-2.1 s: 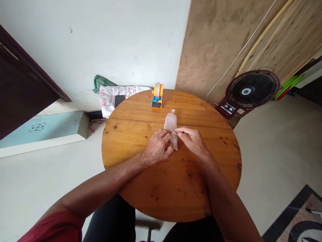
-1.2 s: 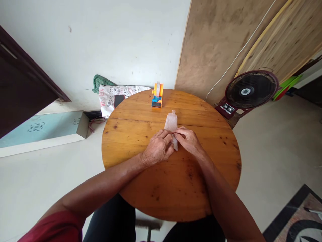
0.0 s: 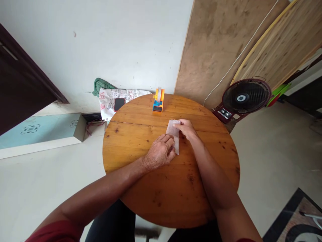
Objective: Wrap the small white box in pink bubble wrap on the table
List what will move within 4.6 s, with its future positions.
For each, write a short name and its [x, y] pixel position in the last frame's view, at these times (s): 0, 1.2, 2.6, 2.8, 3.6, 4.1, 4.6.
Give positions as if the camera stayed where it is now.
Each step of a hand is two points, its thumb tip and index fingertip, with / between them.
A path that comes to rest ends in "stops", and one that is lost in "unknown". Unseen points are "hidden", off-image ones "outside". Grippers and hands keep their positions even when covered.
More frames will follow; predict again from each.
small box in pink bubble wrap: [173, 134] [174, 134] [170, 145] [171, 147] [170, 147] [170, 148] [173, 145]
left hand: [174, 149]/[174, 148] [173, 148]/[172, 146] [169, 147]/[169, 139] [169, 146]/[169, 141] [163, 155]/[169, 146] [167, 150]/[175, 139] [173, 145]/[172, 143]
right hand: [173, 125]/[175, 124] [175, 127]/[179, 127] [175, 147]/[173, 149] [176, 151]/[172, 149] [179, 158]/[169, 150] [176, 152]/[169, 146] [175, 153]/[174, 140]

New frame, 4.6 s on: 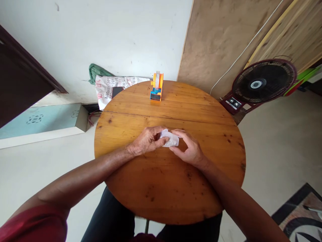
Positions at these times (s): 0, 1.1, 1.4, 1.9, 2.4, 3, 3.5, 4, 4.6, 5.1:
small box in pink bubble wrap: [170, 138] [167, 145] [167, 145] [166, 144] [165, 144] [166, 145] [164, 140] stops
left hand: [169, 139]/[169, 136] [172, 147]/[178, 135] [172, 143]/[177, 135] [172, 145]/[176, 137] [171, 142]/[174, 136] [169, 135]/[173, 135] [167, 127]/[170, 132] [166, 132]/[169, 123] [165, 130]/[170, 130] [165, 130]/[166, 134]
right hand: [172, 146]/[171, 133] [175, 144]/[175, 127] [179, 138]/[180, 124] [176, 138]/[175, 129] [174, 134]/[171, 137] [175, 138]/[169, 139] [165, 151]/[164, 134] [167, 144]/[165, 134] [167, 143]/[165, 133] [166, 142]/[165, 131]

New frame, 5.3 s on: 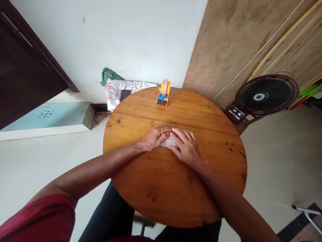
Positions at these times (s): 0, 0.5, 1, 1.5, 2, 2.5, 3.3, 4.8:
small box in pink bubble wrap: [169, 141] [170, 140] [170, 141] [170, 139] [171, 139] [171, 140] [171, 139] [176, 140]
left hand: [171, 134]/[171, 138] [170, 134]/[172, 135] [170, 134]/[172, 136] [166, 147]/[173, 129] [165, 145]/[173, 130] [166, 146]/[173, 130] [163, 145]/[169, 135] [169, 145]/[171, 134]
right hand: [170, 145]/[169, 135] [168, 148]/[178, 124] [169, 147]/[170, 134] [170, 146]/[168, 135] [170, 148]/[173, 129] [171, 149]/[170, 136] [175, 148]/[175, 133] [180, 137]/[180, 128]

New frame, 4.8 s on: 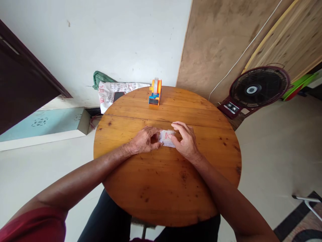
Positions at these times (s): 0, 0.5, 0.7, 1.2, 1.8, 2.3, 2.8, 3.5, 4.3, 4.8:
left hand: [161, 143]/[163, 132] [162, 144]/[163, 133] [162, 143]/[163, 134] [162, 143]/[163, 133] [161, 143]/[163, 133] [160, 143]/[161, 134] [161, 147]/[162, 130] [159, 146]/[163, 132] [157, 139]/[160, 139] [161, 137]/[159, 130]
right hand: [171, 134]/[170, 126] [172, 133]/[169, 135] [172, 136]/[168, 135] [166, 144]/[166, 135] [174, 146]/[173, 128] [171, 144]/[168, 133] [175, 148]/[173, 131] [173, 144]/[171, 133] [173, 141]/[168, 134] [173, 127]/[170, 126]

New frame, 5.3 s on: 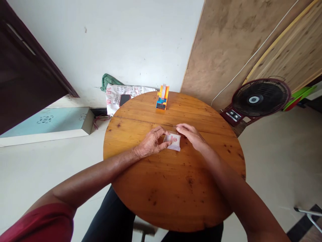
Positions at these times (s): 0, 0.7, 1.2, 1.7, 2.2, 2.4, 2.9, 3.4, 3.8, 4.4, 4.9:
left hand: [170, 143]/[169, 136] [170, 144]/[172, 135] [171, 144]/[173, 135] [169, 144]/[170, 137] [170, 143]/[171, 137] [170, 143]/[171, 137] [170, 144]/[171, 138] [168, 147]/[169, 129] [171, 147]/[172, 131] [170, 146]/[171, 136] [167, 150]/[169, 133]
right hand: [176, 129]/[175, 129] [177, 129]/[176, 131] [176, 131]/[177, 134] [175, 132]/[174, 134] [175, 134]/[175, 136] [177, 135]/[174, 137] [181, 135]/[178, 138] [181, 139]/[178, 132] [176, 134]/[174, 138] [177, 138]/[178, 143] [184, 135]/[179, 137]

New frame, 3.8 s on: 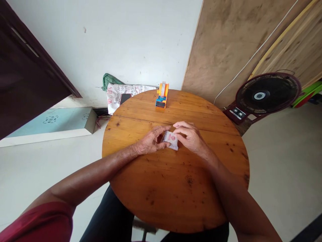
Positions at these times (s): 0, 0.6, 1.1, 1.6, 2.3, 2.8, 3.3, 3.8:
left hand: [170, 145]/[171, 129] [169, 145]/[170, 134] [167, 148]/[169, 131] [169, 146]/[170, 133] [168, 145]/[170, 134] [167, 148]/[167, 132] [167, 145]/[164, 138] [165, 143]/[165, 131]
right hand: [176, 132]/[173, 136] [175, 136]/[176, 142] [183, 133]/[179, 135] [177, 138]/[172, 138] [186, 130]/[187, 134] [185, 145]/[182, 139] [178, 147]/[179, 146] [184, 138]/[181, 137]

